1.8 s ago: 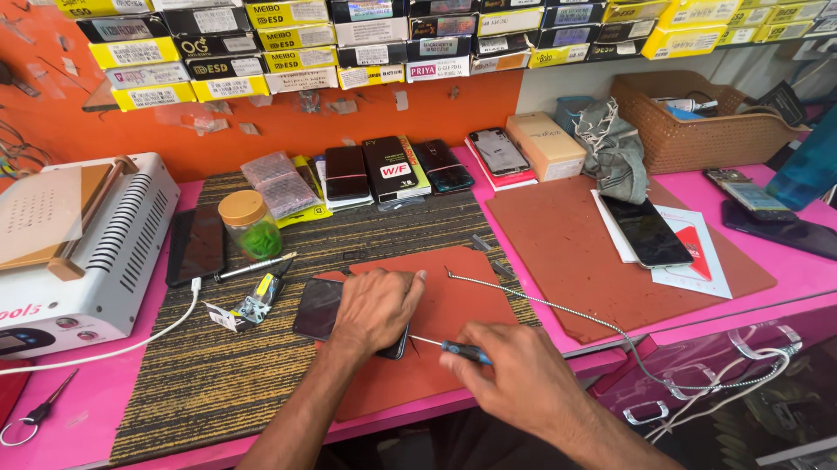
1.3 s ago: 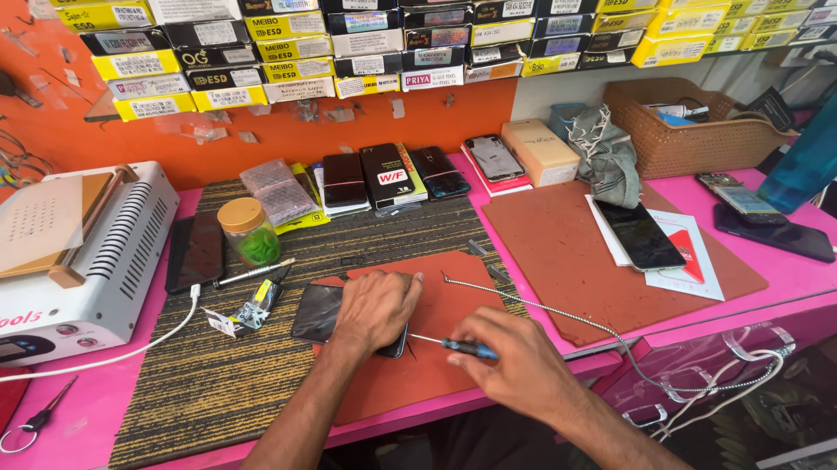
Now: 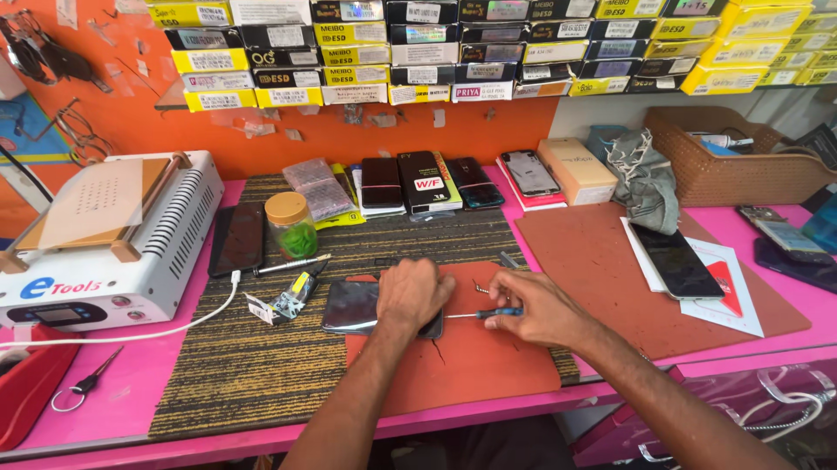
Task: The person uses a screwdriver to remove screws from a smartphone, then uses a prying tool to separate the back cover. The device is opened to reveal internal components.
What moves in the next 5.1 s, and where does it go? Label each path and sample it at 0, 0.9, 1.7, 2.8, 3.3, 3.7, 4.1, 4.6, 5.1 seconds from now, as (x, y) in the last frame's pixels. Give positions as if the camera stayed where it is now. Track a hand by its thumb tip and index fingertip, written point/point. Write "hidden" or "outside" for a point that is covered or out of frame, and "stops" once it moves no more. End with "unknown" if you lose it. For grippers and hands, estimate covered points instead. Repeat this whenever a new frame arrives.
blue and black screwdriver: (502, 312) (508, 317) (507, 318) (503, 322) (503, 320) (502, 319) (503, 322) (516, 314) (523, 309)
left hand: (450, 280)/(429, 290) (440, 271)/(431, 277) (440, 342)/(424, 286) stops
right hand: (486, 324)/(497, 308) (493, 334)/(501, 315) (500, 317)/(499, 312) (493, 322)/(492, 320) (491, 314)/(498, 316) (490, 320)/(500, 319) (490, 321)/(498, 317) (501, 321)/(503, 308) (452, 312)/(448, 310)

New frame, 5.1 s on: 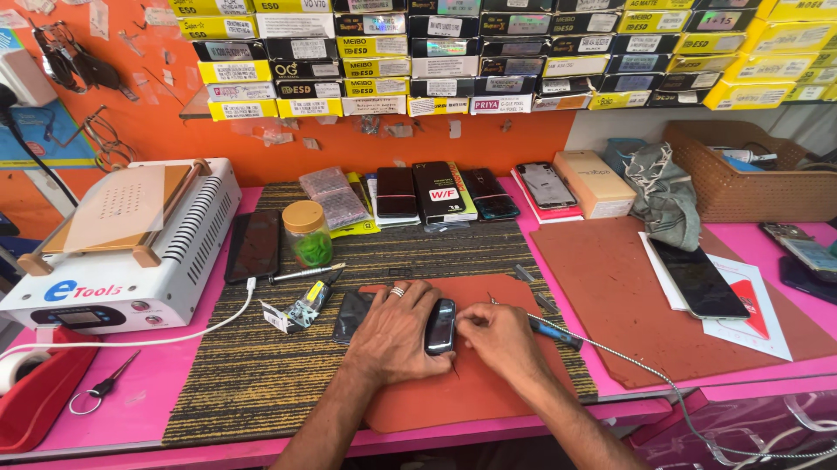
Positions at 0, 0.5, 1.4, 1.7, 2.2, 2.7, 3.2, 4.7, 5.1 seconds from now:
blue and black screwdriver: (536, 324) (534, 320) (513, 354) (511, 352) (510, 350) (511, 350) (511, 348) (537, 309) (539, 309)
right hand: (463, 323)/(459, 322) (457, 318)/(466, 323) (506, 355)/(495, 342) (503, 354)/(494, 342) (501, 356)/(490, 339) (502, 355)/(492, 338) (503, 354)/(492, 336) (529, 305)/(528, 291) (533, 305)/(531, 291)

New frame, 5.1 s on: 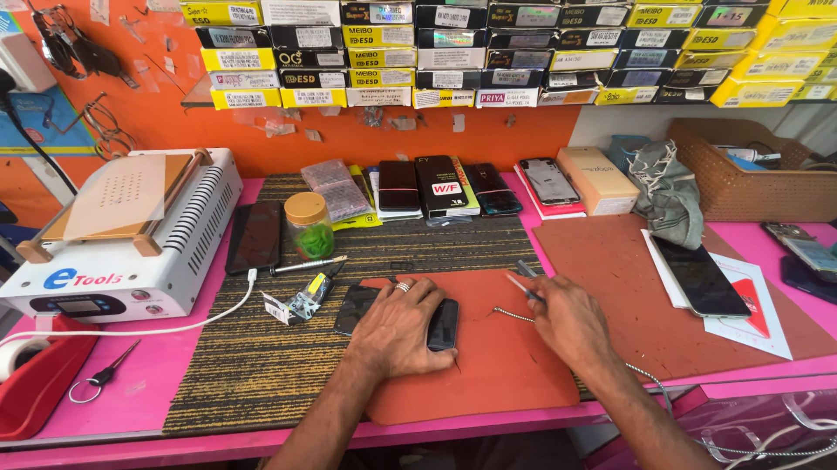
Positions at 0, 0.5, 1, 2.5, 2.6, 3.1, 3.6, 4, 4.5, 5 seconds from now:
blue and black screwdriver: (541, 303) (516, 335) (514, 340) (514, 341) (520, 344) (515, 343) (542, 318) (546, 314) (520, 338) (518, 336)
right hand: (535, 299)/(533, 285) (520, 342)/(511, 330) (523, 335)/(513, 337) (509, 340)/(517, 343) (508, 350)/(519, 340) (509, 338)/(517, 344) (528, 325)/(541, 313) (534, 318)/(544, 306) (508, 343)/(513, 333) (508, 342)/(513, 334)

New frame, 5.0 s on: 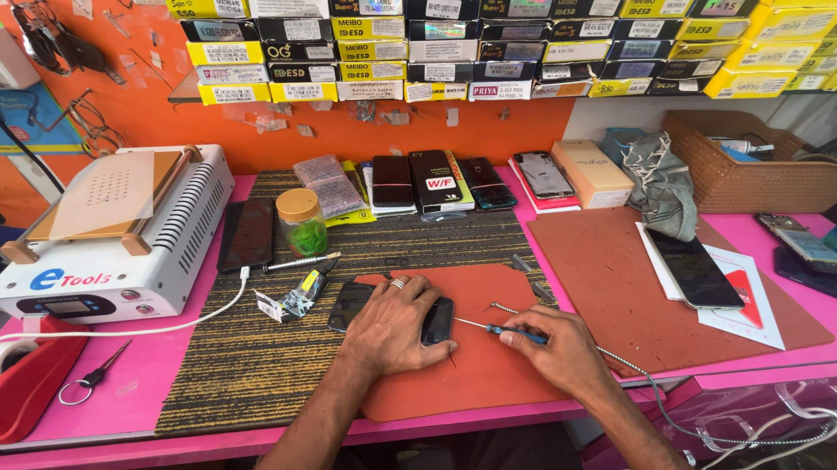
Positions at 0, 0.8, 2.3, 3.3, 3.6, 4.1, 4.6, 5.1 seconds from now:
right hand: (503, 338)/(507, 330) (502, 339)/(507, 330) (497, 335)/(502, 324) (499, 342)/(505, 324) (502, 341)/(508, 324) (465, 326)/(468, 314) (461, 310)/(458, 302) (457, 310)/(455, 306)

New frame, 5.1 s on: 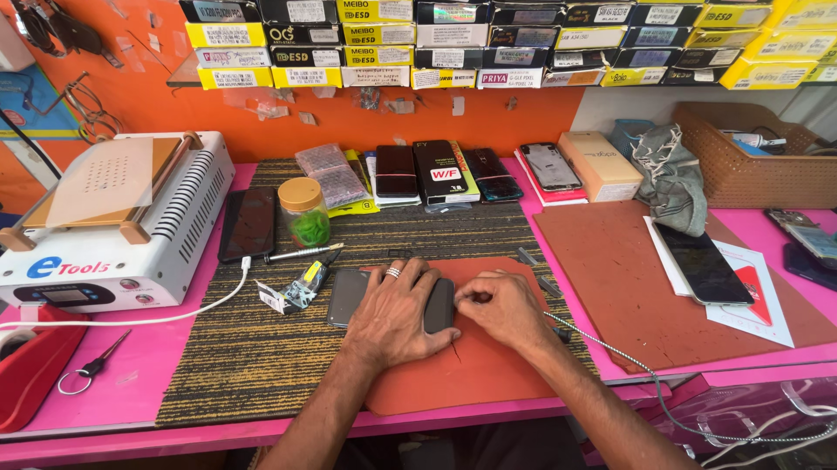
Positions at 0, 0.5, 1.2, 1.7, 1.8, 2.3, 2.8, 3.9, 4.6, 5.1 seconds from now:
black smartphone with blue edge: (390, 302) (390, 302) (390, 304) (389, 301) (388, 303) (386, 304) (407, 276) (428, 246) (434, 245) (417, 269)
blue and black screwdriver: (523, 317) (528, 320) (518, 310) (595, 278) (609, 272) (634, 293) stops
small flat metal prying blade: (548, 286) (548, 286) (548, 286) (548, 286) (548, 286) (546, 281) (534, 258) (452, 190) (448, 195) (475, 220)
left hand: (453, 341)/(434, 278) (453, 339)/(436, 278) (453, 333)/(430, 279) (454, 334)/(427, 274) (454, 333)/(427, 271) (451, 334)/(421, 273) (435, 264)/(424, 226) (441, 219)/(440, 207) (462, 245)/(443, 207) (446, 242)/(411, 203)
right hand: (463, 304)/(461, 299) (456, 304)/(467, 304) (472, 296)/(471, 289) (564, 261)/(556, 253) (587, 260)/(577, 249) (539, 285)/(549, 275) (529, 255)/(538, 255) (454, 194)/(448, 184) (462, 199)/(454, 190) (486, 219)/(484, 200)

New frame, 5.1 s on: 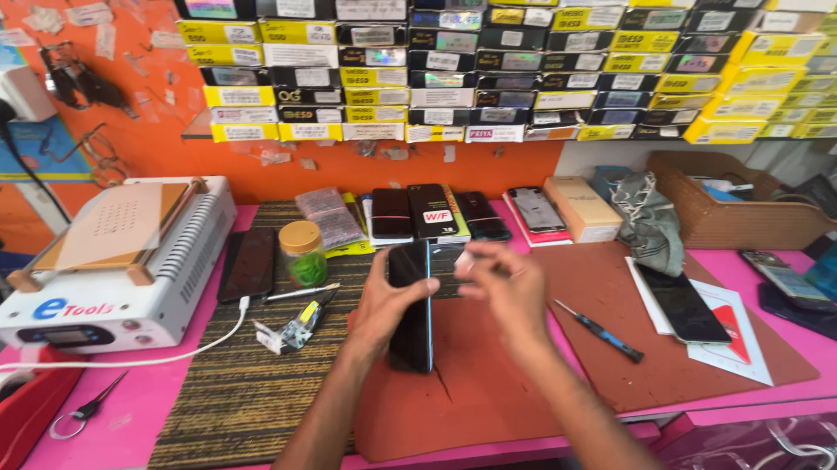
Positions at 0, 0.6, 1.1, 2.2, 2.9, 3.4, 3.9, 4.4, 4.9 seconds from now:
black smartphone with blue edge: (411, 308) (417, 327) (423, 331) (419, 329) (416, 338) stops
small flat metal prying blade: (464, 264) (447, 273) (449, 274) (448, 289) (444, 307) (435, 306) (439, 312) (451, 298) (442, 291)
left hand: (438, 283)/(406, 245) (445, 305)/(410, 263) (448, 311)/(408, 265) (426, 292)/(403, 268) (418, 298)/(400, 280) (417, 298)/(397, 280) (418, 298)/(400, 282) (423, 301)/(403, 282) (426, 301)/(404, 282)
right hand: (475, 261)/(474, 243) (450, 273)/(451, 263) (452, 276)/(452, 269) (456, 285)/(453, 277) (449, 305)/(447, 295) (439, 307)/(439, 297) (442, 302)/(438, 296) (456, 290)/(453, 281) (446, 288)/(443, 279)

